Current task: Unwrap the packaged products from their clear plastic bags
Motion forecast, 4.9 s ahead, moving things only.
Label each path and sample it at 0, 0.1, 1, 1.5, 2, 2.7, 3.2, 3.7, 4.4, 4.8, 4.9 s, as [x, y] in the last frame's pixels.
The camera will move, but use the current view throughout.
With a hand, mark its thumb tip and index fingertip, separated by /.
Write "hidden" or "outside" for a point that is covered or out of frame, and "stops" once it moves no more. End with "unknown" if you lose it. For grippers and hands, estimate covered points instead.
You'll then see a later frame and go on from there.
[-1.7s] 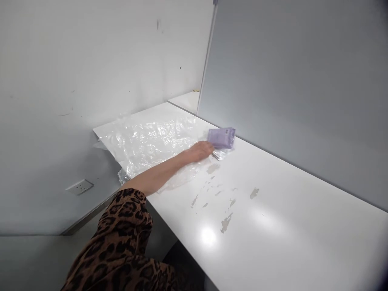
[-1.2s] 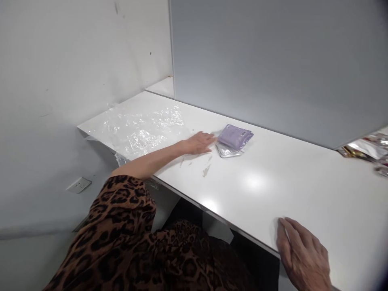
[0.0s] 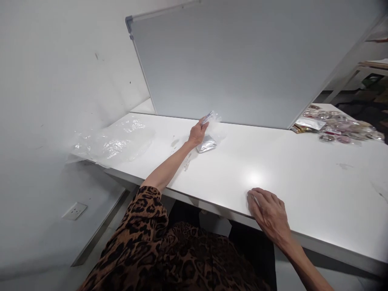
stack of purple packets: [206, 120] [213, 123] [245, 133] [243, 140] [248, 156] [246, 151] [251, 151] [252, 148] [254, 143] [245, 147] [244, 149]
clear plastic bag: [210, 120] [213, 120] [242, 138] [230, 136] [245, 143] [233, 144] [243, 146] [228, 159] [234, 149] [224, 148] [222, 148]
left hand: [208, 123]/[209, 120] [209, 118]/[211, 120] [242, 152]/[225, 134] [216, 137]/[228, 139] [231, 142]/[233, 146] [223, 141]/[229, 142] [220, 139]/[236, 150] unknown
right hand: [253, 199]/[249, 193] [252, 188]/[249, 185] [248, 141]/[250, 143] [243, 145]/[252, 138] [260, 136]/[260, 143] [243, 146]/[246, 143] [258, 140]/[258, 143] [235, 161]/[229, 163] [252, 142]/[257, 143] [243, 144]/[247, 144] [244, 144]/[246, 143]

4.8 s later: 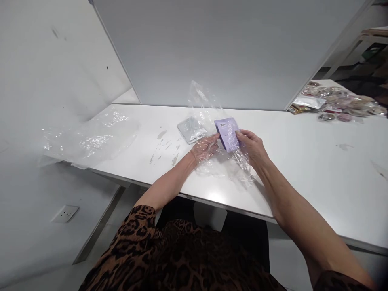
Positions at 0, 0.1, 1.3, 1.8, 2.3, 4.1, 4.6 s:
stack of purple packets: [228, 134] [229, 137] hidden hidden [247, 150] stops
green and silver foil pouches: [192, 129] [192, 129] [192, 129] [192, 129] [192, 129] [224, 138] [216, 131]
clear plastic bag: [213, 137] [211, 137] [108, 93] hidden hidden hidden hidden
clear plastic bag: [193, 129] [193, 129] [193, 129] [193, 129] [193, 129] [241, 133] [239, 130]
left hand: [220, 135]/[221, 135] [218, 132]/[220, 135] [65, 93]/[83, 94] unknown

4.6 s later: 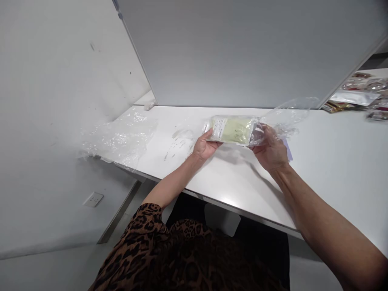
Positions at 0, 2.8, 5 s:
green and silver foil pouches: [232, 130] [224, 158] [224, 158]
clear plastic bag: [258, 129] [277, 131] hidden
left hand: [212, 128]/[216, 122] [212, 125]/[216, 126] [115, 134]/[102, 136]
right hand: [261, 126]/[259, 125] [266, 119]/[271, 119] unknown

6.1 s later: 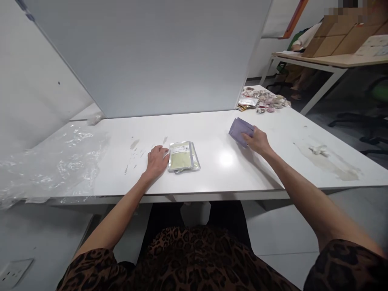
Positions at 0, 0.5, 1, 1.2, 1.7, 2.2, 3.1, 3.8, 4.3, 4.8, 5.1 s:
stack of purple packets: [242, 132] [284, 116] [252, 92] hidden hidden hidden hidden hidden hidden hidden hidden
green and silver foil pouches: [183, 157] [183, 157] [183, 157] [183, 157] [183, 157] [184, 155] [198, 150] [201, 150] [215, 147] [206, 141] [200, 135]
left hand: [167, 154]/[168, 151] [167, 154]/[169, 151] [166, 155]/[167, 151] [167, 155]/[167, 151] [167, 156]/[171, 153] [171, 156]/[175, 151] [191, 142]/[191, 142] [193, 140]/[195, 139] [191, 142]/[205, 152] [200, 151]/[201, 148] [196, 146]/[197, 145]
right hand: [243, 133]/[246, 131] [279, 120]/[285, 120] [256, 94]/[256, 95] [249, 102]/[248, 101] [212, 140]/[213, 141] [182, 154]/[185, 151] [204, 148]/[202, 150] [204, 158]/[201, 151] [221, 143]/[221, 137] [207, 114]/[209, 110] [214, 130]/[212, 131]

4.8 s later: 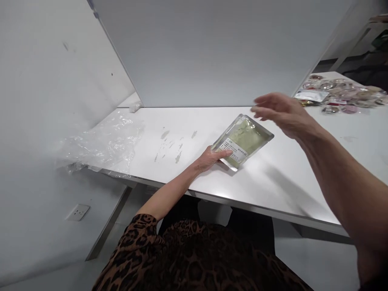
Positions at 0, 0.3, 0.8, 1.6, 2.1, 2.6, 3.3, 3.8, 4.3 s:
green and silver foil pouches: [242, 141] [236, 134] [240, 138] [242, 140] [244, 141] [244, 142] [292, 125] [386, 97] hidden
left hand: [234, 152]/[233, 148] [230, 145]/[230, 143] [234, 150]/[233, 145] [228, 143]/[230, 144] [229, 144]/[231, 145] [230, 144]/[231, 145] [229, 142]/[228, 142] [229, 147]/[230, 148] [229, 149]/[231, 149]
right hand: [251, 110]/[254, 103] [256, 130]/[252, 129] [242, 139]/[238, 139] [257, 131]/[242, 135] [260, 130]/[243, 137] [257, 132]/[243, 139] [296, 118]/[299, 119] outside [311, 93]/[303, 97]

